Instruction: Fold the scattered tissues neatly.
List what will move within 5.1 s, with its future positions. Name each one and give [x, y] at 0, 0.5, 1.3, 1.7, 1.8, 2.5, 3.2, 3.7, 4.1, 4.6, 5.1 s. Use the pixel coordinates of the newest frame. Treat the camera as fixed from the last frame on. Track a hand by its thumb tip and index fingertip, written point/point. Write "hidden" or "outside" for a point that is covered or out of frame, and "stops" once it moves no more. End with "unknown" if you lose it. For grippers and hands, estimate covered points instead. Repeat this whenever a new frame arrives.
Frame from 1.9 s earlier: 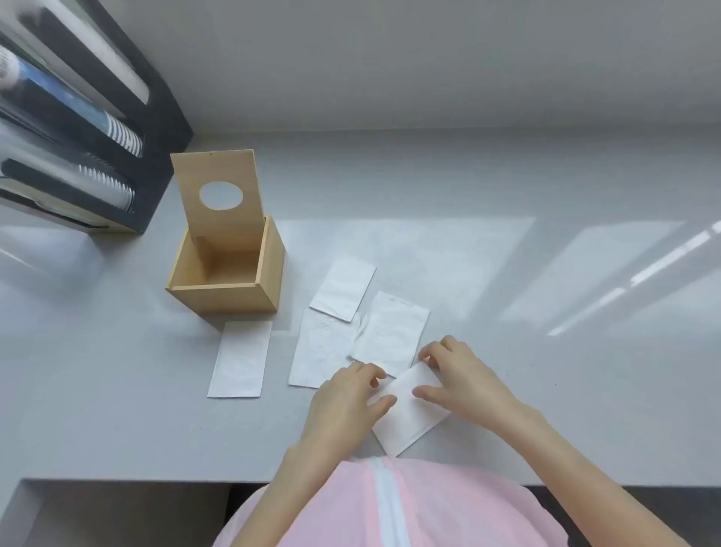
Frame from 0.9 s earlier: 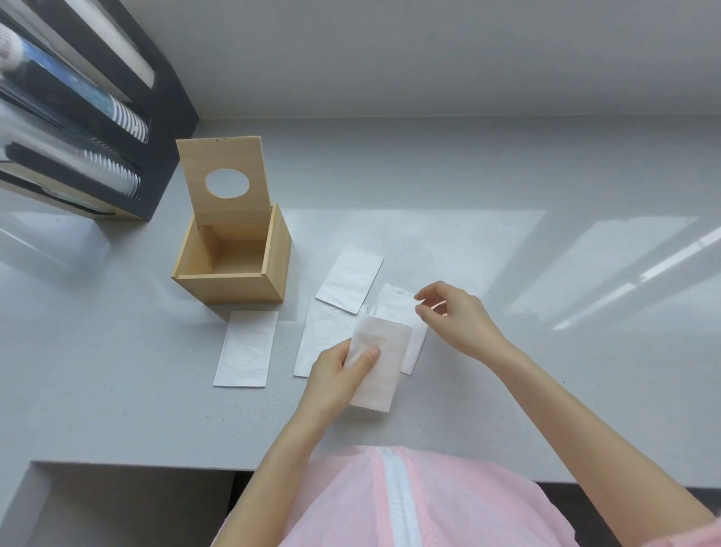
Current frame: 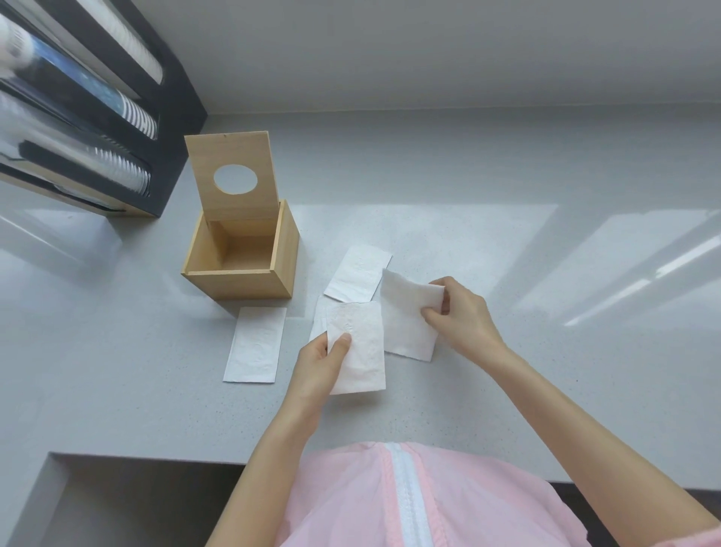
white folded tissue: [357, 347] [349, 354] [334, 357] [311, 356] [311, 357] [317, 362] [281, 364] [221, 361] [187, 350] [182, 350] [187, 353]
white folded tissue: [410, 316] [352, 342] hidden hidden hidden hidden hidden hidden hidden hidden hidden
white folded tissue: [321, 318] [321, 318] [321, 318] [328, 341] [328, 343] [262, 396] [155, 379] hidden hidden hidden hidden
white folded tissue: [256, 344] [256, 344] [256, 344] [256, 344] [256, 344] [256, 344] [256, 344] [268, 343] [277, 342] [267, 335] [213, 346]
left hand: [348, 331]/[365, 333] [343, 323]/[367, 326] [322, 342]/[338, 338] [300, 345]/[317, 337] [300, 345]/[316, 338] [313, 346]/[334, 337] [244, 331]/[284, 329] [208, 345]/[230, 342] [180, 334]/[194, 334] [174, 335]/[186, 334] [183, 334]/[211, 333]
right hand: [430, 303]/[426, 295] [365, 312]/[356, 313] [364, 305]/[365, 303] [359, 322]/[372, 307] [365, 322]/[371, 315] [379, 313]/[363, 291] [297, 329]/[300, 293] [256, 318]/[262, 302] [262, 337]/[281, 315] [256, 324]/[262, 306] [205, 335]/[203, 335]

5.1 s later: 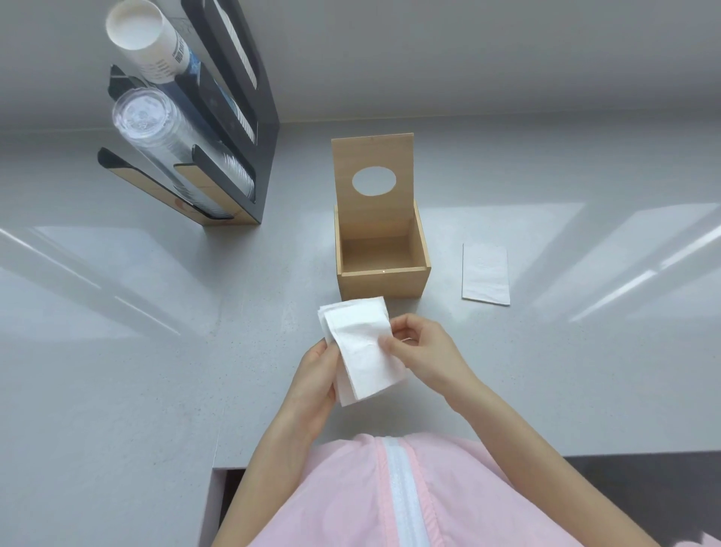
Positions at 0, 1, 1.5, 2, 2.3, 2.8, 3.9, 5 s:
white folded tissue: [358, 353] [386, 346] [384, 348] [378, 350] [377, 346] [376, 352] [367, 331] [386, 276]
white folded tissue: [486, 274] [486, 274] [481, 280] [470, 280] [443, 281] [384, 334] hidden hidden
left hand: [356, 334]/[375, 332] [376, 332]/[389, 326] [376, 333]/[389, 328] [369, 336]/[382, 329] [365, 332]/[382, 325] [360, 323]/[389, 322] [357, 322]/[372, 311] [346, 263]/[343, 265]
right hand: [379, 333]/[377, 334] [460, 283]/[465, 281] [488, 290]/[507, 285] [471, 291]/[467, 275] [441, 300]/[434, 278] [401, 335]/[408, 361] [385, 349]/[381, 346] [420, 256]/[425, 246]

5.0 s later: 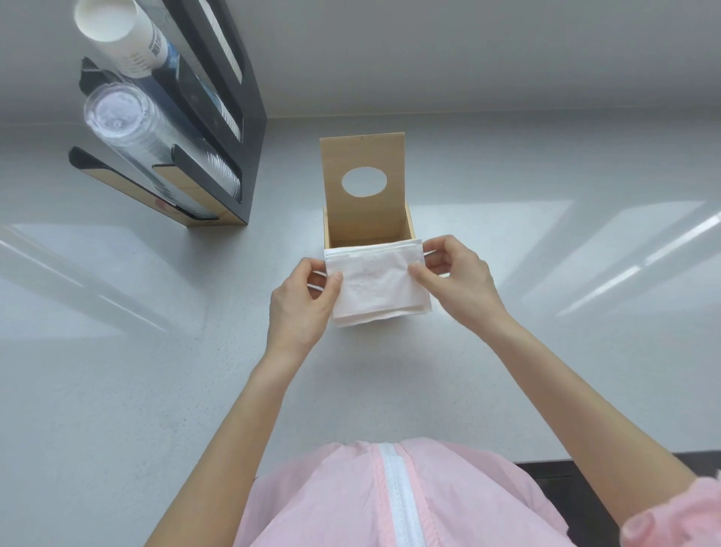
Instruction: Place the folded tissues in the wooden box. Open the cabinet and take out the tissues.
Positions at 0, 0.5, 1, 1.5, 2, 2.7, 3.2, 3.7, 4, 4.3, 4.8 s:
white folded tissue: [377, 282] [372, 246] [371, 260] [373, 258] [371, 260] [374, 260] [374, 260] [374, 260] hidden hidden hidden
white cabinet door: hidden hidden hidden hidden hidden hidden hidden outside outside outside [391, 514]
left hand: [336, 268]/[333, 270] [335, 229]/[330, 232] [337, 248]/[334, 246] [337, 251]/[337, 247] [358, 257]/[344, 274] [354, 251]/[355, 224] [371, 356]/[361, 314] [431, 541]/[398, 478] outside/[417, 543] outside/[410, 507] [428, 509]/[409, 461]
right hand: [412, 261]/[417, 250] [405, 221]/[405, 219] [406, 240]/[396, 240] [415, 236]/[409, 242] [392, 260]/[386, 265] [398, 274]/[385, 242] [429, 375]/[414, 315] [504, 530]/[466, 457] outside/[477, 524] outside/[455, 497] [469, 514]/[463, 455]

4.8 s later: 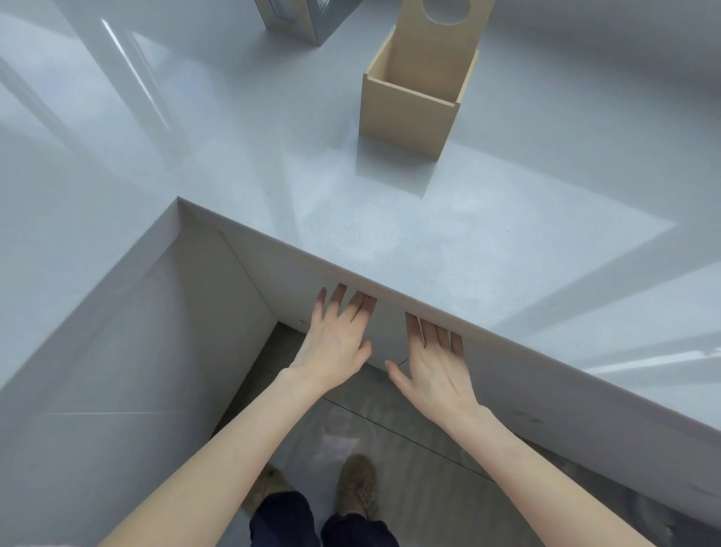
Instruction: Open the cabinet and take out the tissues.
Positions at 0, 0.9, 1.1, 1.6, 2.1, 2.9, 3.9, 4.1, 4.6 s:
white cabinet door: [321, 307] [309, 334] [279, 353] [213, 385] [165, 389] [145, 353] stops
left hand: [357, 349]/[361, 307] [331, 388]/[347, 351] [300, 401]/[315, 380] [214, 436]/[223, 423] [137, 449]/[146, 400] [156, 427]/[169, 376] [291, 327]/[290, 289] [298, 317]/[296, 284] [322, 284]/[317, 261]
right hand: [393, 377]/[414, 329] [369, 403]/[368, 370] [336, 444]/[327, 414] [206, 510]/[227, 445] [105, 535]/[145, 445] [160, 474]/[203, 405] [312, 342]/[331, 304] [319, 332]/[337, 300] [334, 291]/[349, 276]

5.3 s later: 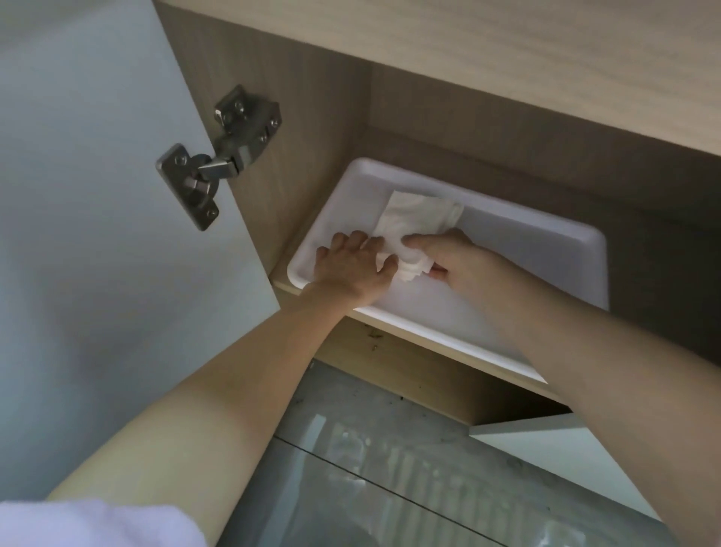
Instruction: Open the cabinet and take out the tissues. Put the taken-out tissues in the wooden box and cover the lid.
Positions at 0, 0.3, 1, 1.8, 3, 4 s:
stack of white tissues: [415, 230] [423, 231] [462, 458] hidden hidden hidden
left hand: [391, 251]/[382, 234] [404, 248]/[390, 252] [424, 395]/[415, 387] unknown
right hand: [401, 237]/[416, 239] [403, 253]/[406, 247] [431, 458]/[417, 395] unknown

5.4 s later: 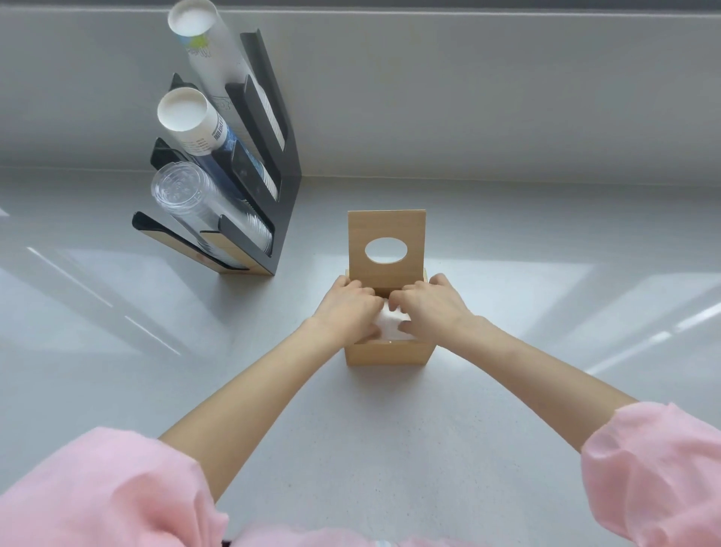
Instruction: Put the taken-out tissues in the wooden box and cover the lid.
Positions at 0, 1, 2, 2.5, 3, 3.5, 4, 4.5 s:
wooden box lid with oval hole: [386, 250] [386, 250] [390, 253] [390, 282] [388, 300] stops
left hand: [374, 321]/[370, 305] [375, 243]/[382, 227] [377, 234]/[374, 212] [368, 285]/[376, 275] [361, 335]/[373, 318] [356, 338]/[371, 323] [358, 340]/[371, 324] [371, 334]/[375, 313]
right hand: [406, 311]/[396, 302] [422, 235]/[415, 237] [411, 236]/[410, 218] [418, 283]/[406, 276] [416, 334]/[403, 316] [414, 339]/[402, 318] [414, 343]/[403, 317] [407, 334]/[399, 308]

